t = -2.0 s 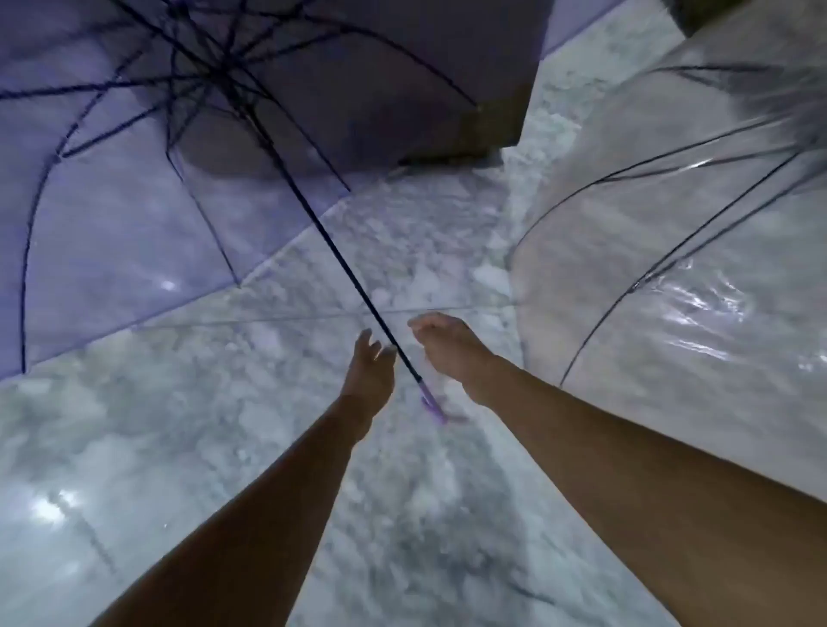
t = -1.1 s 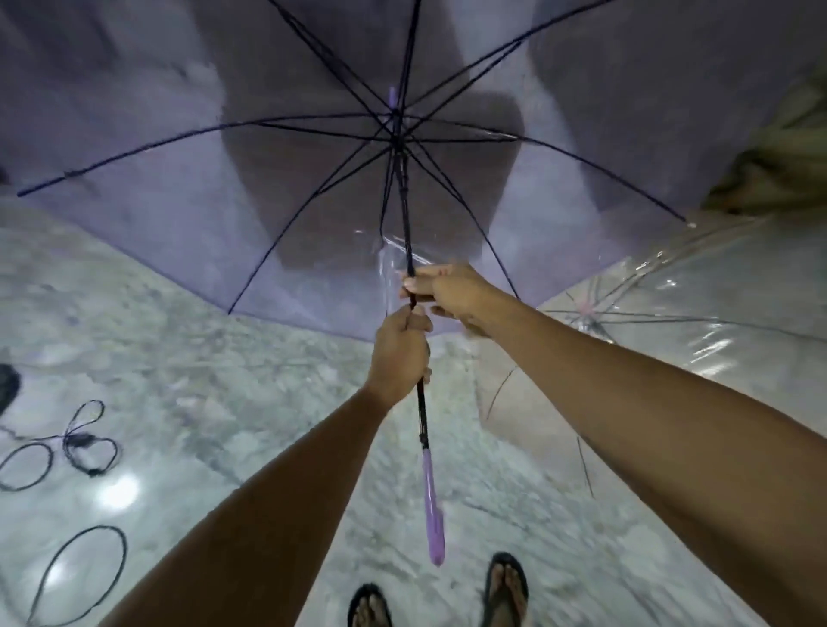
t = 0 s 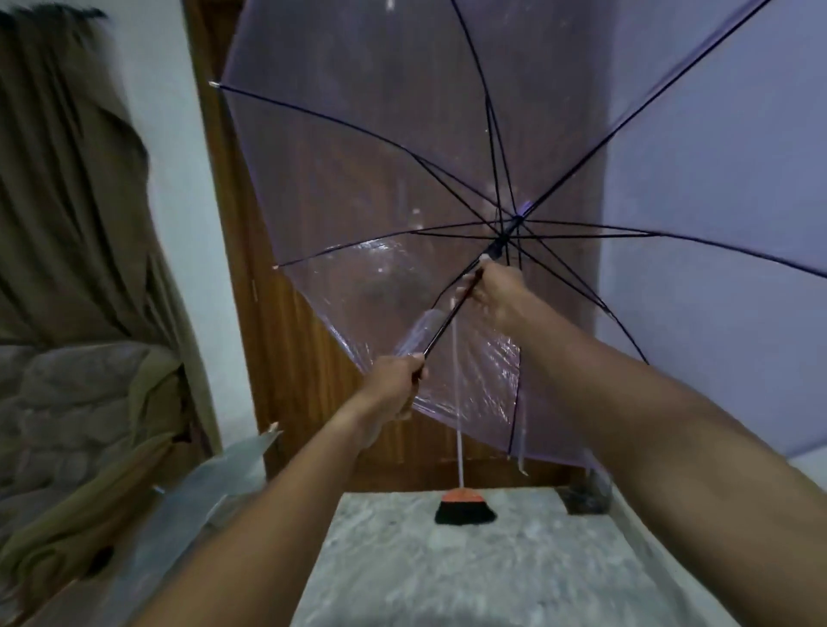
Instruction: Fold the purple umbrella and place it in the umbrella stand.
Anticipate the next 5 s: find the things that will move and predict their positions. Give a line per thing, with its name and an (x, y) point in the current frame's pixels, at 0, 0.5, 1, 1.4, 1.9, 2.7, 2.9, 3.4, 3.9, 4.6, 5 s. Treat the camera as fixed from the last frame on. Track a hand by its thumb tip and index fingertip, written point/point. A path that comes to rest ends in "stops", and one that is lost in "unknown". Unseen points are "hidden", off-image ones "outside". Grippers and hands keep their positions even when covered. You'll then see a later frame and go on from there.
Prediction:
purple translucent umbrella: (498, 243) (632, 205) (545, 239) (576, 234) (615, 232) (614, 231) (610, 229) (583, 235) (564, 244) (569, 230) (575, 232)
left hand: (417, 356)/(425, 380) (529, 333)/(521, 358) (526, 331)/(520, 354) (555, 318)/(545, 339) (595, 291)/(599, 308) (591, 284)/(596, 294) (591, 278)/(599, 293) (568, 276)/(573, 293) (553, 282)/(561, 293) (558, 276)/(555, 295) (573, 281)/(564, 298)
right hand: (482, 260)/(472, 271) (607, 228)/(596, 236) (559, 281)/(554, 285) (598, 265)/(590, 259) (601, 268)/(603, 265) (595, 267)/(598, 265) (602, 259)/(604, 255) (576, 260)/(571, 264) (554, 270)/(545, 279) (566, 227)/(570, 245) (573, 246)/(577, 248)

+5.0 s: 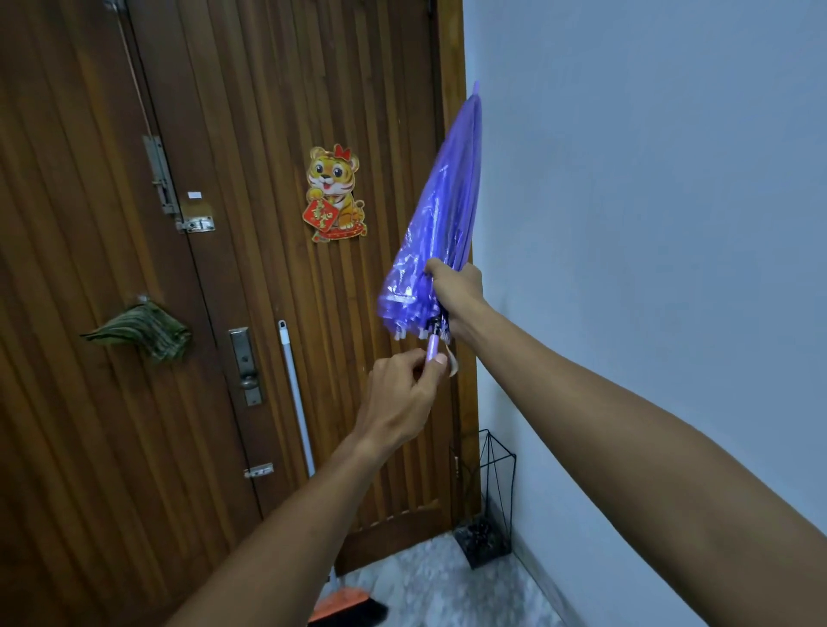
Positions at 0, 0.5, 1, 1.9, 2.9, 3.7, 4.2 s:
purple translucent umbrella: (430, 246) (370, 296) (378, 338) (350, 415) (356, 405) (400, 397) (365, 409)
left hand: (438, 349)/(425, 389) (400, 270)/(406, 295) (394, 309)/(396, 324) (378, 395)/(370, 384) (386, 376)/(382, 373) (392, 358)/(405, 365) (387, 391)/(380, 379)
right hand: (427, 267)/(433, 268) (410, 342)/(404, 338) (402, 393)/(392, 325) (375, 294)/(390, 272) (400, 344)/(406, 343) (390, 330)/(390, 321) (364, 340)/(388, 341)

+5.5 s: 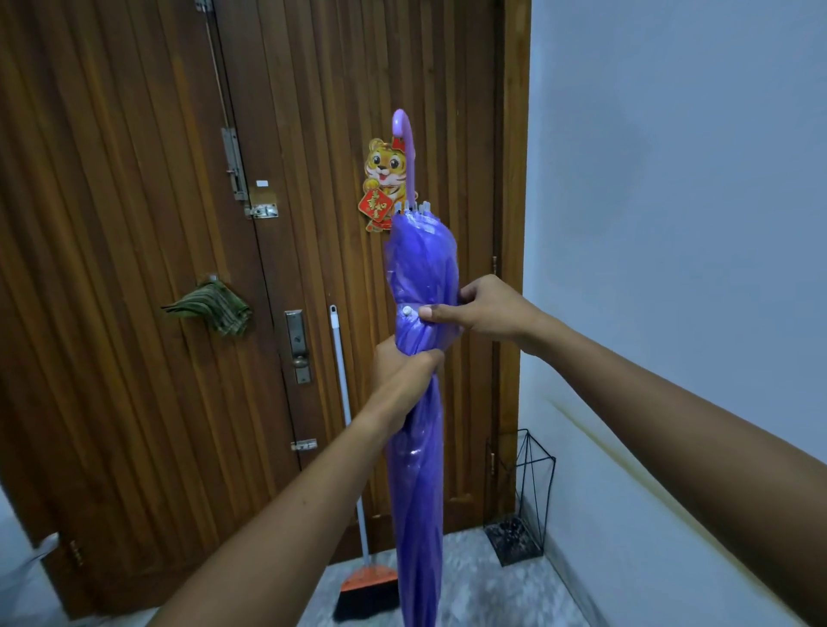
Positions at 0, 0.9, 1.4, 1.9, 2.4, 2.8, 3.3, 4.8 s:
purple translucent umbrella: (420, 381) (421, 376) (417, 376) (424, 377) (425, 365) (419, 357) (423, 349) (411, 349)
left hand: (439, 362)/(434, 349) (437, 367)/(463, 369) (445, 356)/(442, 354) (437, 372)/(465, 374) (438, 323)/(431, 307) (428, 313)/(424, 284) (430, 308)/(424, 278) (421, 330)/(429, 306)
right hand: (419, 313)/(439, 315) (452, 308)/(437, 313) (425, 307)/(440, 324) (439, 313)/(445, 324) (433, 288)/(430, 299) (435, 282)/(437, 284) (439, 276)/(438, 275) (417, 294)/(426, 283)

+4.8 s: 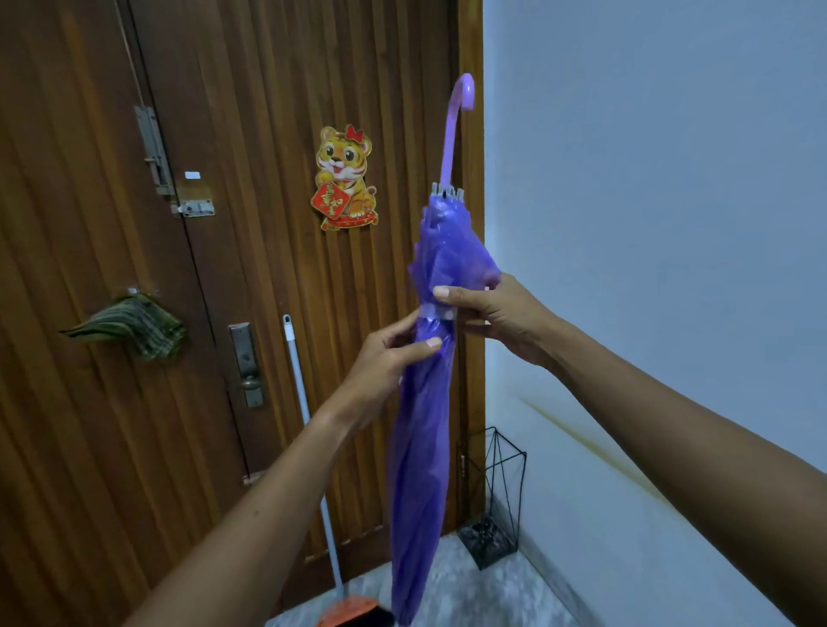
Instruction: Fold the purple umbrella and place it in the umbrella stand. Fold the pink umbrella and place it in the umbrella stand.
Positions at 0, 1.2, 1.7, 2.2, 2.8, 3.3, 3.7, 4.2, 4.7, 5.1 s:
purple translucent umbrella: (429, 362) (501, 338) (496, 379) (496, 434) (498, 440) (513, 444) (513, 444) hidden hidden hidden
left hand: (442, 340)/(446, 311) (495, 328)/(497, 324) (490, 369)/(491, 373) (488, 424)/(492, 423) (487, 435)/(484, 439) (470, 452)/(473, 452) (435, 507)/(432, 502) outside unknown
right hand: (435, 297)/(438, 284) (501, 334)/(500, 326) (497, 374)/(499, 369) (493, 424)/(498, 426) (497, 431)/(508, 431) (485, 446)/(490, 449) (454, 497)/(450, 496) outside unknown

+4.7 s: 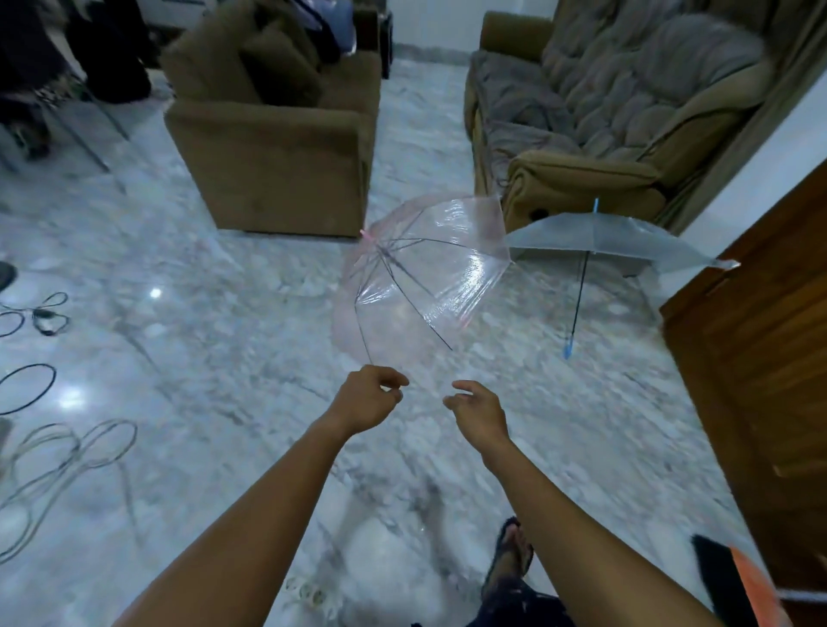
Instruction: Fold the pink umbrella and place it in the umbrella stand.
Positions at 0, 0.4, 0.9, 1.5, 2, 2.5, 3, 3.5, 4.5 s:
pink translucent umbrella: (416, 274) (416, 274) (416, 274) (416, 274) (416, 274) (354, 244) (417, 8) outside outside
left hand: (399, 394)/(408, 388) (478, 315)/(476, 309) (526, 269)/(519, 267) (517, 312)/(508, 312) (444, 297)/(431, 297) (440, 281)/(444, 280) (474, 120)/(475, 122) outside/(696, 13) outside
right hand: (446, 400)/(449, 387) (507, 323)/(507, 314) (542, 270)/(537, 265) (527, 305)/(521, 304) (453, 306)/(446, 296) (457, 296)/(455, 297) (488, 82)/(481, 91) outside outside

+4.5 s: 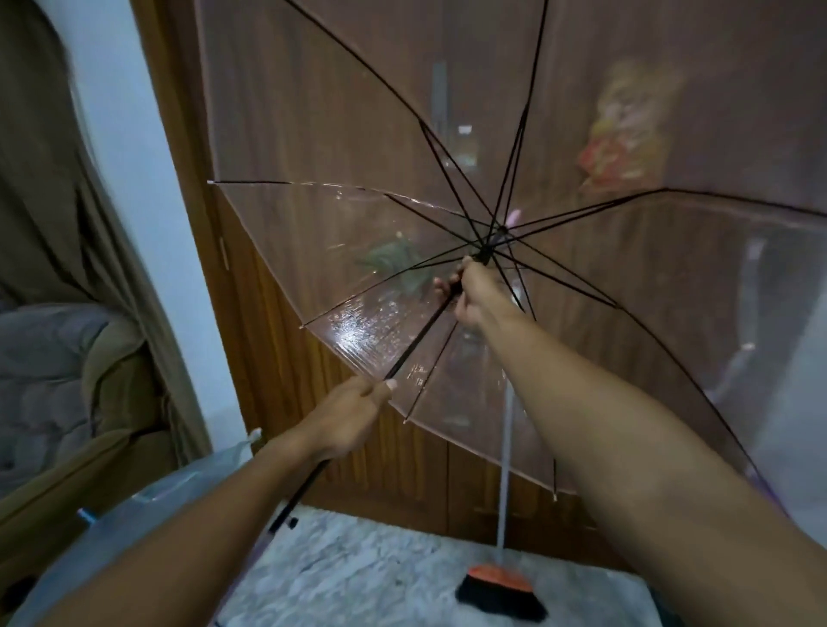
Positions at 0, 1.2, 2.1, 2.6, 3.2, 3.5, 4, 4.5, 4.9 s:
pink translucent umbrella: (481, 255) (408, 239) outside outside outside outside outside outside outside
left hand: (401, 377)/(383, 412) (383, 396)/(339, 448) (703, 388)/(690, 430) outside outside outside outside outside (824, 388)/(823, 438)
right hand: (466, 263)/(457, 272) (462, 287)/(441, 305) (741, 261)/(743, 278) outside outside outside outside outside/(788, 363) outside/(791, 364)

